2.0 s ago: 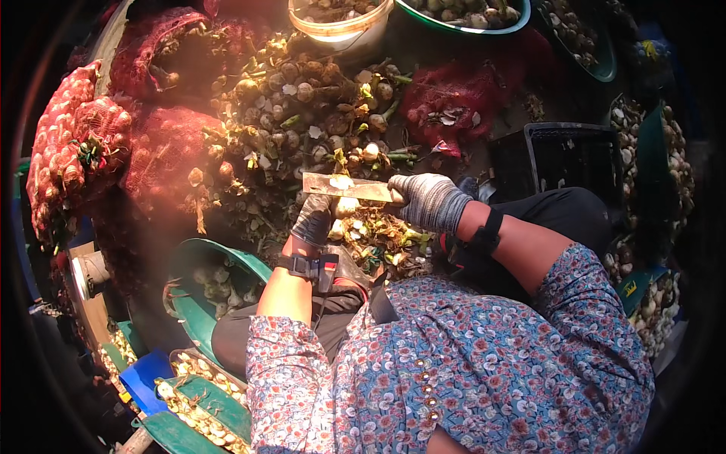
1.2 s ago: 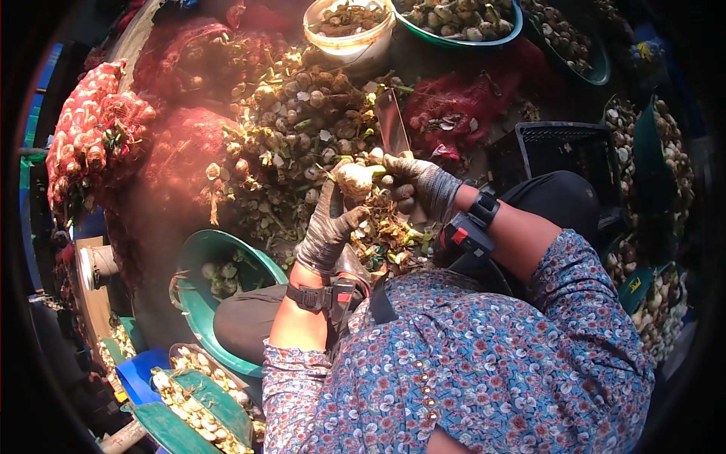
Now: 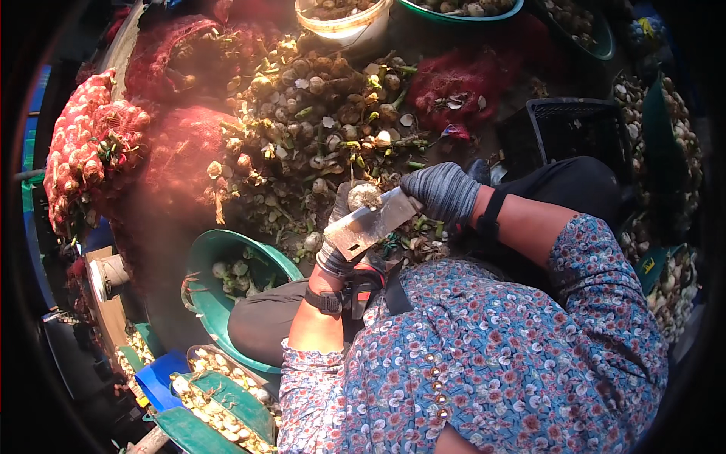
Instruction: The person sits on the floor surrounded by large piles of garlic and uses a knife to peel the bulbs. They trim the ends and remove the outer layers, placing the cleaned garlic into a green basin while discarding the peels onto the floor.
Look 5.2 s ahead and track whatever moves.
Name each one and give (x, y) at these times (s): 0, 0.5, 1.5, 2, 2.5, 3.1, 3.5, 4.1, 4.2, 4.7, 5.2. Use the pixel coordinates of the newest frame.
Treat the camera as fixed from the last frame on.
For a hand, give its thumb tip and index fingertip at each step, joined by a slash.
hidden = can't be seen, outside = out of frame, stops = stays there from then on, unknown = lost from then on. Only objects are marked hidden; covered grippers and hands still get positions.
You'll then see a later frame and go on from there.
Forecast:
broad-bladed knife: (374, 221) (345, 214) (362, 191) (359, 219) (408, 142) (359, 229) (398, 121) (349, 202) (360, 185) (368, 149) (373, 151)
garlic bulb: (364, 199) (327, 195) hidden hidden hidden hidden hidden hidden hidden hidden hidden
garlic bulb: hidden hidden (348, 186) (353, 191) (358, 220) (344, 201) (343, 204) (359, 212) (367, 215) hidden hidden
left hand: (373, 216)/(367, 188) (345, 207)/(342, 185) (360, 197)/(351, 180) (364, 204)/(349, 176) (385, 234)/(351, 195) (364, 225)/(351, 200) (380, 221)/(332, 185) (367, 204)/(363, 184) (364, 215)/(362, 192) (299, 213)/(286, 212) (321, 209)/(317, 218)
right hand: (418, 198)/(408, 188) (402, 197)/(396, 189) (414, 200)/(405, 188) (410, 212)/(404, 203) (430, 171)/(429, 162) (406, 215)/(403, 207) (418, 160)/(423, 153) (393, 219)/(385, 189) (402, 204)/(400, 185) (401, 174)/(405, 163) (405, 177)/(409, 164)

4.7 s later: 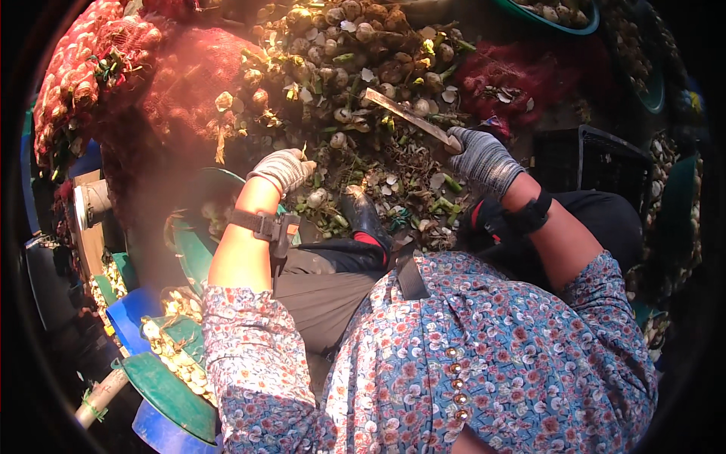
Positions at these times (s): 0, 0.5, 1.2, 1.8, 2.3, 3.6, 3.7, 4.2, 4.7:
broad-bladed knife: (413, 119) (417, 122) (394, 191) (394, 206) (387, 184) (510, 51) (519, 51) (474, 73) (449, 138)
garlic bulb: (338, 141) (338, 141) (401, 158) (395, 182) (375, 204) hidden hidden hidden hidden
garlic bulb: (422, 108) (422, 108) (422, 108) (422, 108) (422, 108) (422, 108) (422, 108) (415, 107) (396, 139)
left hand: (313, 168)/(298, 163) (334, 166)/(325, 174) (396, 177)/(398, 148) (403, 210)/(399, 179) (407, 216)/(398, 175) (387, 125)/(386, 107) (424, 121)/(427, 106) (435, 119)/(429, 110) (405, 150)/(411, 130)
right hand: (443, 157)/(449, 146) (446, 161)/(452, 148) (451, 204)/(446, 190) (444, 194)/(440, 182) (443, 203)/(435, 180) (492, 104)/(493, 110) (498, 96)/(496, 107) (478, 118)/(482, 118) (465, 166)/(468, 156)

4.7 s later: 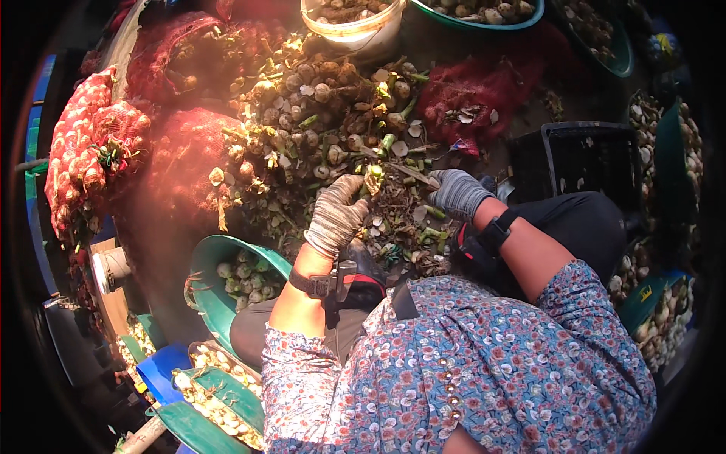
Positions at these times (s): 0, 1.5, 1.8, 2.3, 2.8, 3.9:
broad-bladed knife: (413, 175) (364, 252) (407, 148) (393, 128) (386, 147) (401, 137)
garlic bulb: (361, 191) (355, 216) (345, 258) hidden hidden hidden
left hand: (368, 199)/(370, 180) (365, 251)/(362, 232) (371, 278)/(329, 235) (274, 209)/(273, 193) (351, 162)/(344, 150) (366, 209)/(357, 175)
right hand: (433, 198)/(435, 187) (415, 237)/(409, 226) (442, 175)/(443, 163) (412, 167)/(424, 159) (416, 182)/(421, 169) (394, 200)/(390, 185)

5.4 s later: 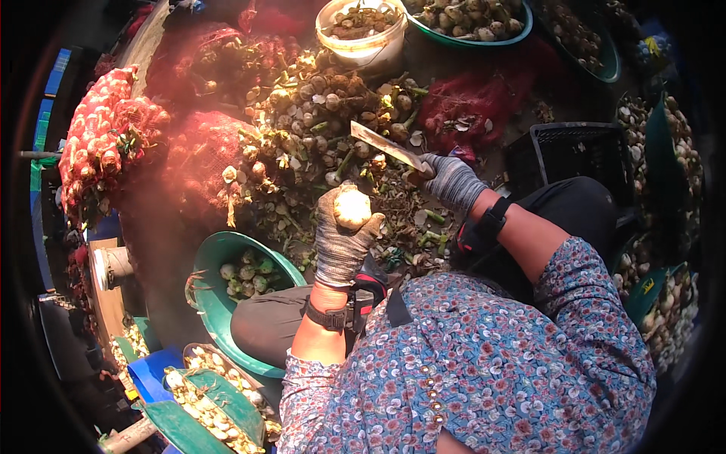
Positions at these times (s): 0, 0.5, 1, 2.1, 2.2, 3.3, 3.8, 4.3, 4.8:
broad-bladed knife: (389, 148) (362, 194) (402, 158) (367, 170) (371, 172) (403, 142) (365, 224) (377, 232) (368, 188)
garlic bulb: (352, 208) (382, 221) (255, 243) hidden hidden hidden hidden hidden hidden
garlic bulb: hidden hidden hidden (354, 184) (355, 186) (373, 178) (360, 198) (372, 209) (346, 218)
left hand: (385, 219)/(348, 191) (383, 211)/(385, 194) (270, 259)/(259, 244) (360, 185)/(364, 177) (359, 184)/(362, 175) (378, 202)/(379, 174) (376, 218)/(376, 201) (382, 229)/(372, 205) (370, 230)/(349, 203)
right hand: (420, 184)/(422, 170) (391, 224)/(388, 194) (425, 191)/(428, 182) (408, 196)/(404, 180) (412, 195)/(410, 181) (396, 182)/(396, 188) (428, 228)/(419, 217) (422, 223)/(414, 211) (413, 201)/(406, 187)

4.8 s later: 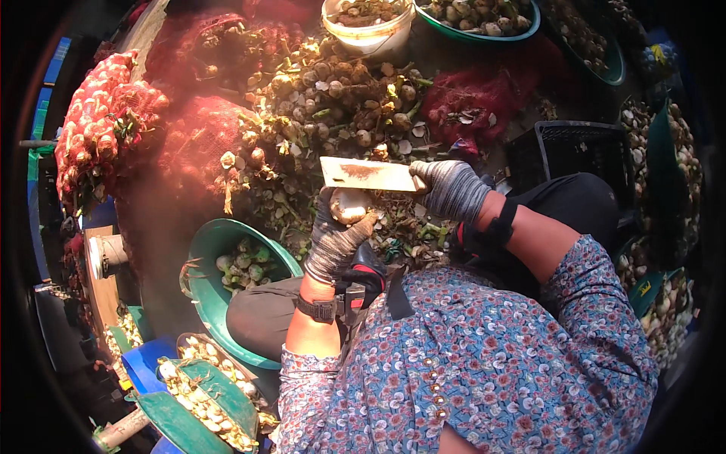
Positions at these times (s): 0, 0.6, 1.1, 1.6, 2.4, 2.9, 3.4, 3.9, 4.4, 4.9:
broad-bladed knife: (372, 175) (390, 129) (390, 147) (362, 201) (377, 160) (397, 144) (394, 172) (384, 164) (381, 159) (366, 193)
garlic bulb: (349, 204) (242, 263) hidden hidden hidden hidden hidden hidden hidden hidden
garlic bulb: hidden (348, 173) (356, 179) (370, 172) (366, 194) (391, 190) (331, 208) hidden hidden hidden
garlic bulb: hidden hidden hidden hidden hidden (331, 184) (331, 184) (331, 184) (339, 166) (365, 170)
left hand: (374, 217)/(353, 189) (248, 230)/(240, 218) (360, 197)/(352, 173) (374, 195)/(371, 164) (388, 213)/(355, 177) (380, 192)/(369, 170) (330, 214)/(331, 201) (330, 185)/(311, 195) (346, 166)/(341, 165) (376, 187)/(368, 166)
right hand: (418, 191)/(412, 175) (414, 161)/(419, 154) (417, 176)/(423, 167) (414, 212)/(409, 201) (408, 189)/(411, 171) (397, 207)/(392, 178) (431, 199)/(429, 187) (419, 190)/(422, 180) (410, 186)/(418, 175) (417, 203)/(410, 191)

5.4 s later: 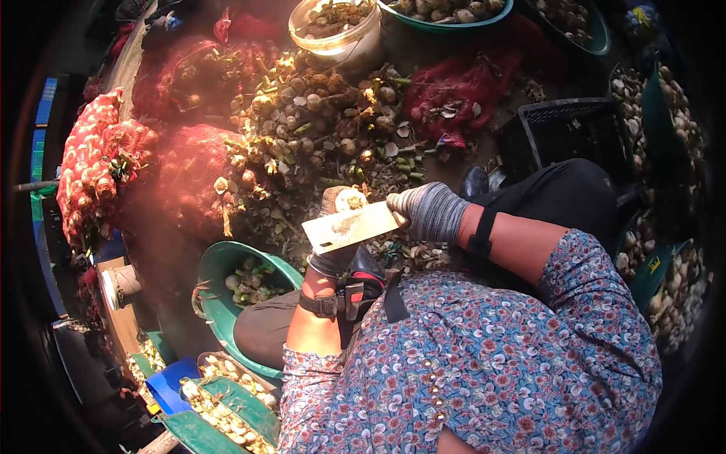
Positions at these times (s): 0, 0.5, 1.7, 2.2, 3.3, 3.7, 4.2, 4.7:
broad-bladed knife: (355, 225) (353, 152) (417, 63) (412, 78) (352, 232) (357, 240) (379, 135) (349, 205)
garlic bulb: hidden hidden hidden hidden (348, 198) (352, 207) (351, 221) (373, 222)
left hand: (364, 214)/(352, 194) (382, 222)/(345, 186) (367, 169)/(364, 153) (369, 175)/(373, 164) (342, 214)/(346, 195) (356, 237)/(353, 223) (386, 250)/(361, 209) (380, 217)/(379, 199)
right hand: (401, 220)/(397, 211) (367, 205)/(366, 197) (414, 113)/(419, 126) (412, 125)/(422, 131) (412, 227)/(398, 214) (412, 231)/(401, 218) (398, 177)/(401, 173) (384, 232)/(379, 201)

